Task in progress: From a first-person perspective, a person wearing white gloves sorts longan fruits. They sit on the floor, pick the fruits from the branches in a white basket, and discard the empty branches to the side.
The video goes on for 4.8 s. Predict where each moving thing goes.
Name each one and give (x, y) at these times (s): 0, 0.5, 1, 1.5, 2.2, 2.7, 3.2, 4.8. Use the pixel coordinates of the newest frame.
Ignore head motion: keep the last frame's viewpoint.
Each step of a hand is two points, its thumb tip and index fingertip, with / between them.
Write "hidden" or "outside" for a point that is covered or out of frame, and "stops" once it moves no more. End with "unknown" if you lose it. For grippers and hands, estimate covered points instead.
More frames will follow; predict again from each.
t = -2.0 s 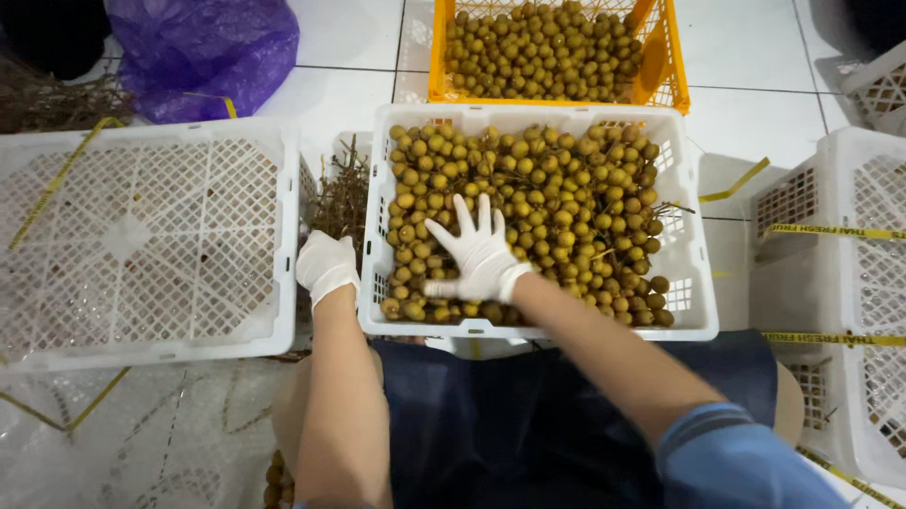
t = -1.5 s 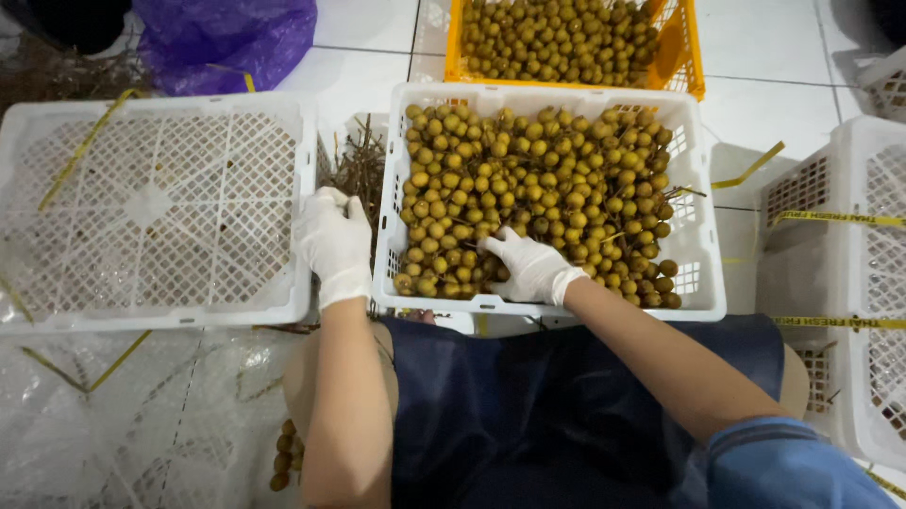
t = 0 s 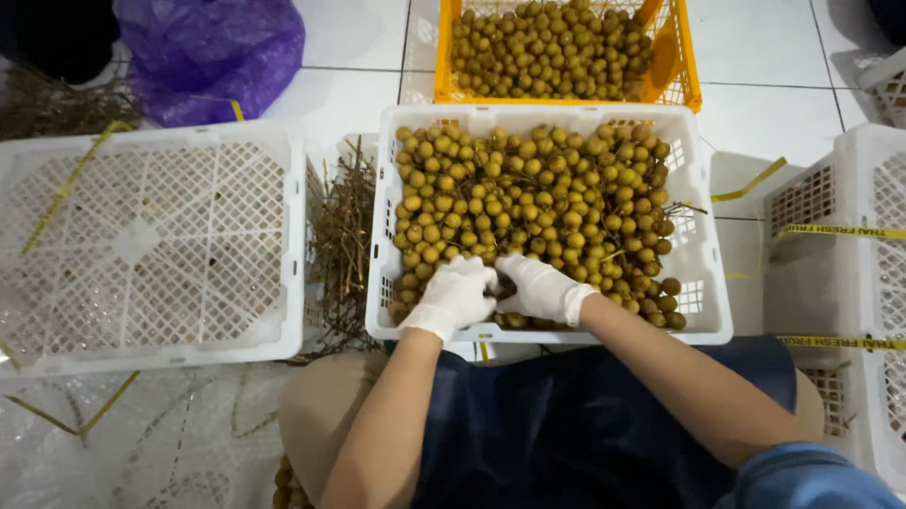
long-stemmed longan branch: hidden hidden hidden hidden hidden (470, 292) (481, 264) (449, 212)
single longan fruit: (498, 283) (496, 267) (478, 261) (493, 258) (232, 404) hidden hidden hidden
left hand: (496, 307)/(490, 301) (492, 286)/(489, 269) (492, 266)/(491, 262) (499, 255)/(498, 256) (272, 427)/(261, 420) (291, 458)/(295, 464) (414, 306)/(392, 281) (453, 212)/(450, 207)
right hand: (499, 318)/(496, 284) (503, 280)/(494, 267) (520, 240)/(521, 224) (507, 263)/(502, 235) (493, 309)/(489, 289) (508, 287)/(510, 296) (511, 247)/(509, 252) (570, 102)/(569, 35)

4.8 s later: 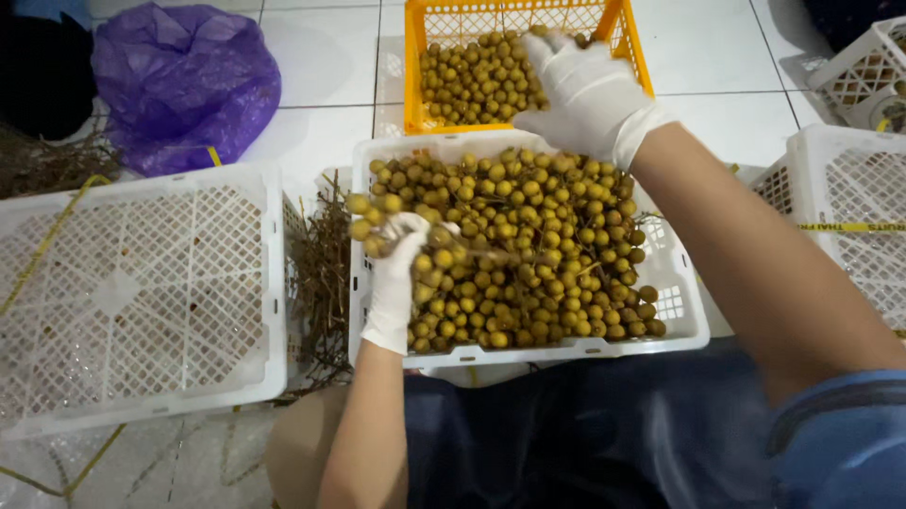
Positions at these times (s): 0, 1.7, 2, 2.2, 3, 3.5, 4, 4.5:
long-stemmed longan branch: (418, 243) (468, 235) (464, 231) (474, 241) (469, 239) (479, 238) (487, 241) (479, 239)
handful of longans: hidden hidden hidden hidden (483, 229) (511, 232) (574, 32) hidden
left hand: (422, 243)/(418, 239) (465, 264)/(459, 265) (464, 252)/(464, 272) (476, 252)/(465, 287) (476, 271)/(452, 264) (485, 260)/(495, 273) (489, 263)/(508, 289) (485, 262)/(504, 282)
right hand: (518, 133)/(513, 71) (477, 248)/(464, 225) (543, 171)/(528, 168) (528, 209)/(513, 213) (464, 222)/(467, 230) (505, 220)/(495, 239) (542, 31)/(578, 7) (528, 238)/(508, 242)

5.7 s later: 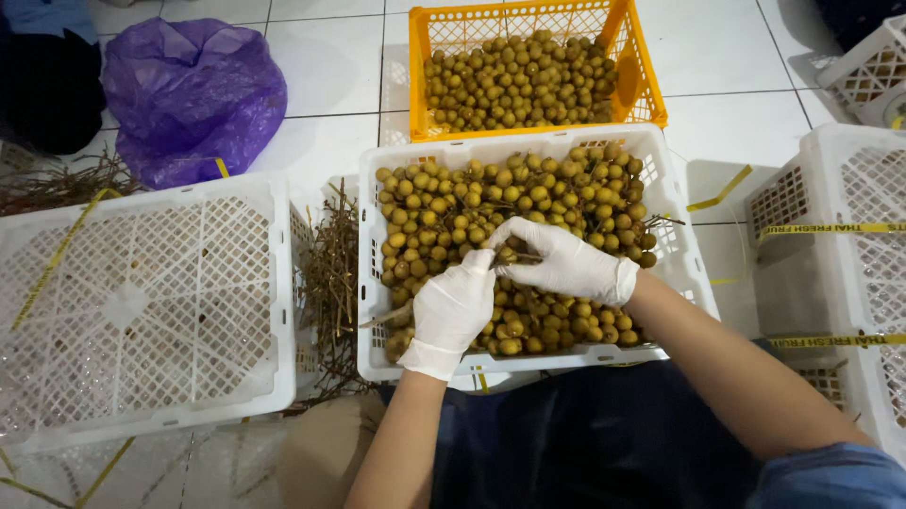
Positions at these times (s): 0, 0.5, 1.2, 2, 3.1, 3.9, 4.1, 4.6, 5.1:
long-stemmed longan branch: (495, 259) (514, 267) (505, 273) (471, 258) (487, 253) (487, 277) (494, 276) (499, 276) (521, 285)
handful of longans: (521, 252) (531, 273) (534, 279) (534, 50) hidden hidden hidden hidden hidden
handful of longans: hidden hidden hidden hidden (527, 207) (540, 237) (540, 242) (534, 248) (560, 221)
left hand: (494, 280)/(489, 271) (506, 299)/(500, 284) (492, 288)/(501, 283) (462, 268)/(456, 257) (496, 278)/(486, 262) (484, 277)/(472, 273) (484, 278)/(474, 273) (492, 282)/(481, 279) (518, 299)/(506, 290)
right hand: (495, 280)/(490, 252) (533, 286)/(504, 275) (528, 291)/(514, 279) (560, 43)/outside (522, 170)/(514, 197) (541, 201)/(514, 198) (530, 217)/(523, 217) (524, 210)/(514, 224) (553, 230)/(558, 217)

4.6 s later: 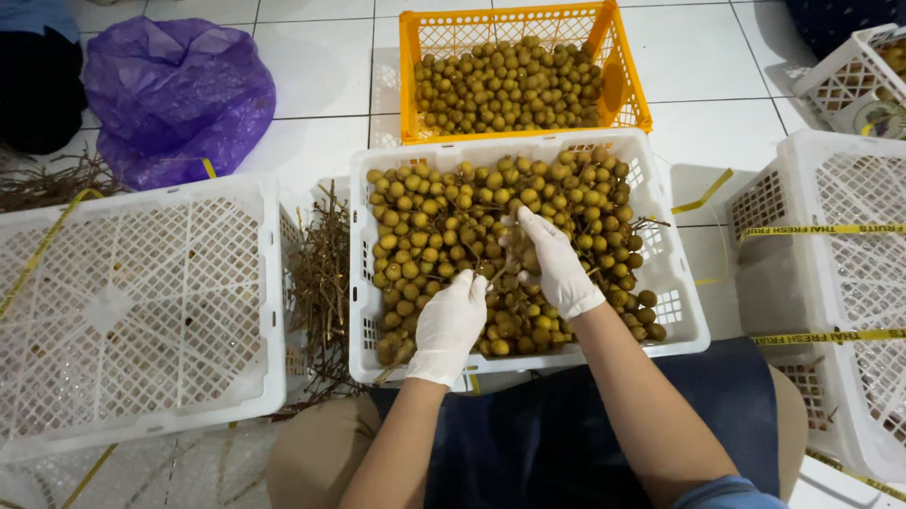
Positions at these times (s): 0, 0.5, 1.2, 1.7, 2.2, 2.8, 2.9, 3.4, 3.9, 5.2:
long-stemmed longan branch: (494, 279) (515, 286) (496, 281) (458, 293) (458, 277) (349, 256) (306, 238) (316, 281) stops
handful of longans: (525, 252) (550, 226) (544, 255) (570, 250) (527, 156) (569, 57) (540, 63) hidden hidden hidden
left hand: (483, 286)/(472, 283) (510, 302)/(497, 293) (489, 287)/(477, 284) (460, 297)/(455, 294) (442, 282)/(436, 276) (372, 266)/(366, 264) (314, 266)/(296, 244) (326, 269)/(304, 251) (444, 303)/(435, 256) (426, 265)/(415, 240)
right hand: (515, 214)/(505, 228) (544, 234)/(548, 221) (521, 253)/(526, 259) (547, 284)/(564, 273) (503, 142)/(497, 158) (536, 79)/(550, 46) (549, 75)/(561, 16) (433, 310)/(431, 238) (454, 312)/(450, 276) (472, 315)/(465, 298)

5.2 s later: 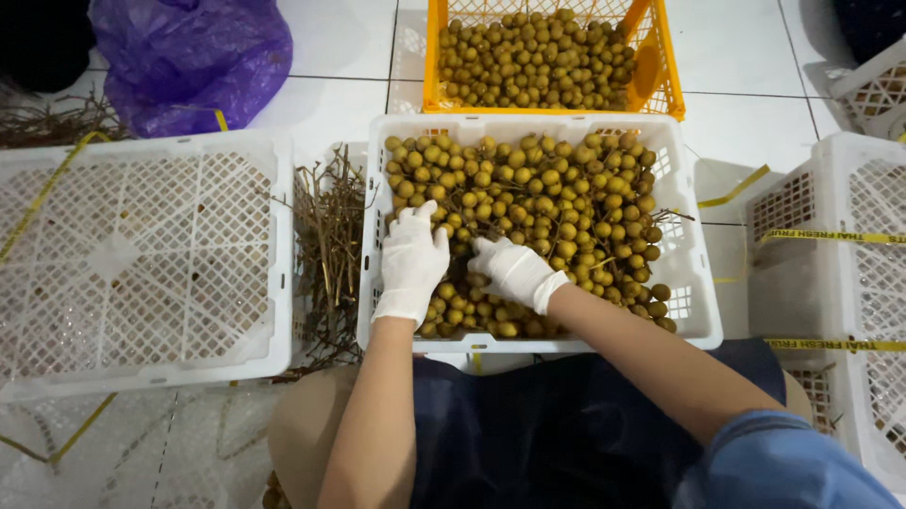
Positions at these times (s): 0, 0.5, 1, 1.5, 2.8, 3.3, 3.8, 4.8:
small longan twig: hidden hidden (538, 265) (491, 231) (498, 253) hidden hidden hidden
left hand: (444, 241)/(435, 214) (464, 248)/(473, 232) (425, 218)/(444, 215) (436, 234)/(450, 223) (508, 258)/(500, 261) (500, 254)/(497, 260) (458, 258)/(452, 267) (488, 278)/(483, 283)
right hand: (485, 295)/(480, 277) (555, 192)/(550, 184) (524, 313)/(541, 282) (512, 252)/(501, 225) (533, 292)/(545, 301) (534, 274)/(553, 279) (496, 227)/(495, 233) (497, 255)/(512, 233)

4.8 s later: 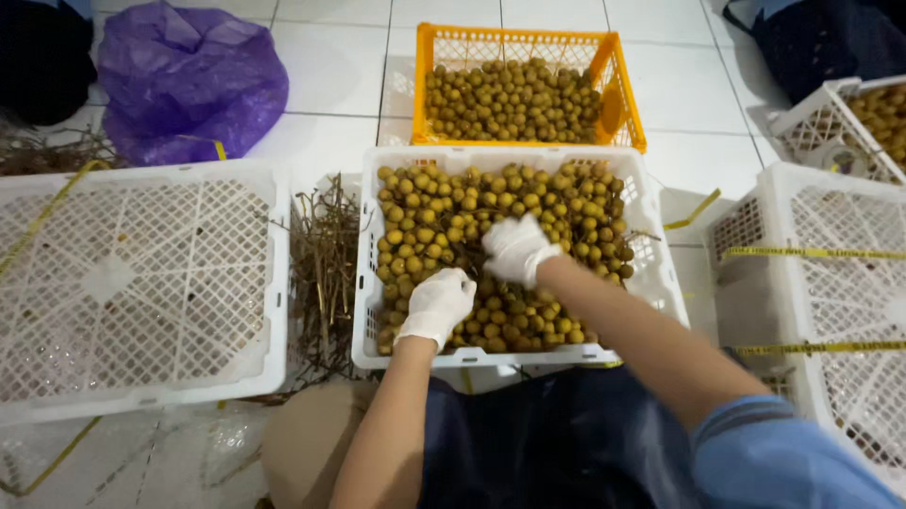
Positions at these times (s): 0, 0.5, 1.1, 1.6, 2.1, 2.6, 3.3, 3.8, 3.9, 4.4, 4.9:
bunch of longan sprigs: hidden (458, 269) (467, 247) (505, 241) (471, 245) (480, 240) (485, 253) (481, 242) (477, 244) (490, 251) (497, 247)
left hand: (474, 290)/(470, 297) (467, 299)/(458, 305) (495, 290)/(487, 301) (474, 255)/(468, 261) (496, 281)/(490, 279) (448, 278)/(441, 248) (465, 281)/(464, 261) (475, 270)/(469, 267) (476, 265)/(470, 266) (490, 267)/(474, 267) (491, 256)/(478, 267)
right hand: (482, 271)/(495, 251) (479, 263)/(492, 252) (522, 291)/(533, 292) (584, 275)/(604, 282) (480, 328)/(486, 317) (569, 139)/(588, 136) (487, 246)/(480, 223) (483, 210)/(484, 225) (472, 215)/(482, 228) (495, 218)/(495, 237) (527, 205)/(533, 227)

